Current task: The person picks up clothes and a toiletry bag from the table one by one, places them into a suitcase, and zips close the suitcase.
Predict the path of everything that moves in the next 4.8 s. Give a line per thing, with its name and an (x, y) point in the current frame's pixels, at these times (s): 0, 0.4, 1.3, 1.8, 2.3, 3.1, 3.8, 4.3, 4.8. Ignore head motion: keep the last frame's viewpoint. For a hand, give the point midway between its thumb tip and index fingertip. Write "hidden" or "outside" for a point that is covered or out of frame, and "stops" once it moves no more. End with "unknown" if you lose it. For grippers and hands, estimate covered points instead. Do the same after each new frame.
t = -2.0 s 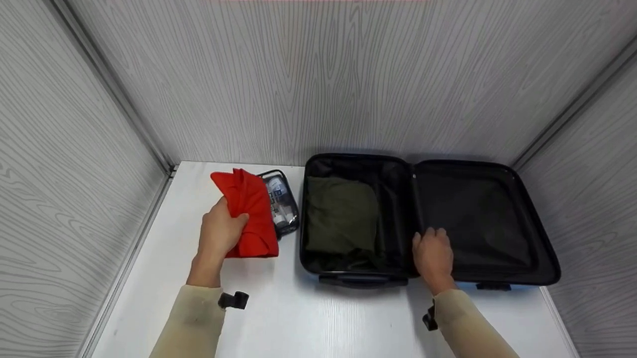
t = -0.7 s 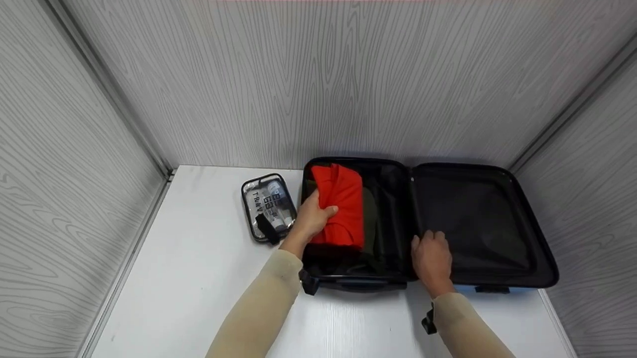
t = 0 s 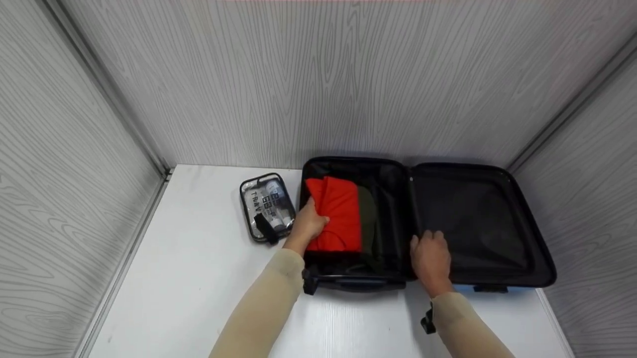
left hand: (316, 199) (322, 204) (333, 224) (323, 217) (304, 210) (256, 218) (249, 223) (250, 226) unknown

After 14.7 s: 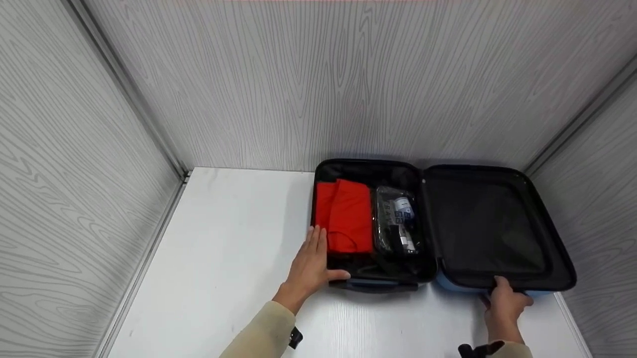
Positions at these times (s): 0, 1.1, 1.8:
right hand: (508, 279) (516, 267) unknown

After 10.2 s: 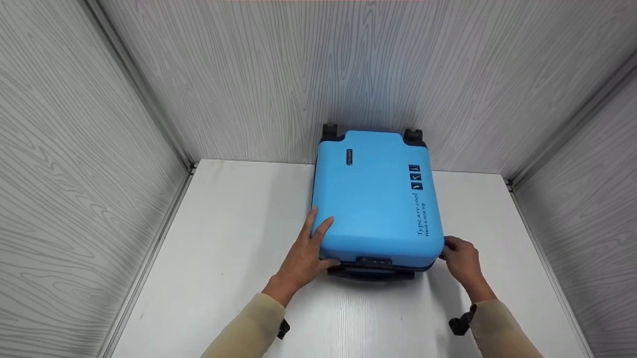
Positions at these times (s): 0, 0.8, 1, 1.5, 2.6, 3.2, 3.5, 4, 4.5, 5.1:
right hand: (433, 237) (436, 245) (437, 247) (434, 253) (431, 259) (428, 258) (431, 258) (431, 263) (427, 266) (425, 266)

